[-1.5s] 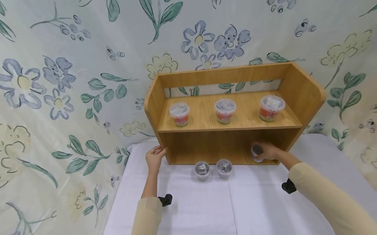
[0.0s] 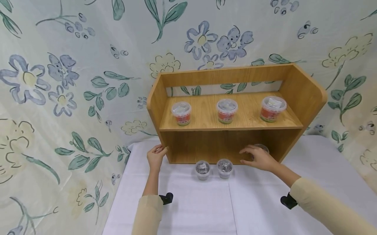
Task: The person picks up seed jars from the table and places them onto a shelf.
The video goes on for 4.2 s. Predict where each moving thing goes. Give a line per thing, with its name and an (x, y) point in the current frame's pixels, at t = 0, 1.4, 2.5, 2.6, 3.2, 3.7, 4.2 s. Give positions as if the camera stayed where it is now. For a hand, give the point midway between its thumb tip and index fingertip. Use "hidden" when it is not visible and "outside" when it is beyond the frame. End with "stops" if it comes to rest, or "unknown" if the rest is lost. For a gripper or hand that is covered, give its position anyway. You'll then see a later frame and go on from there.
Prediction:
small clear seed jar with dark contents: (225, 168) (224, 168) (226, 160) (226, 158) (224, 151) stops
right hand: (244, 159) (224, 169) (227, 161) (227, 159) (225, 152) (225, 153) (224, 147)

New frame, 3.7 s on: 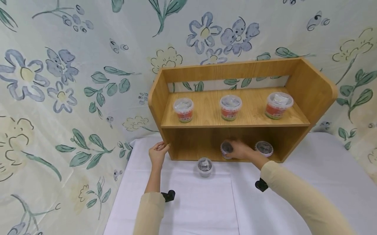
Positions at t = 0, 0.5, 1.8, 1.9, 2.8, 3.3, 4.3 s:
small clear seed jar with dark contents: (205, 166) (205, 166) (205, 166) (205, 166) (204, 167) (204, 166) (202, 148)
right hand: (228, 150) (227, 145) (216, 158) (214, 158) (204, 168) (205, 168) (202, 149)

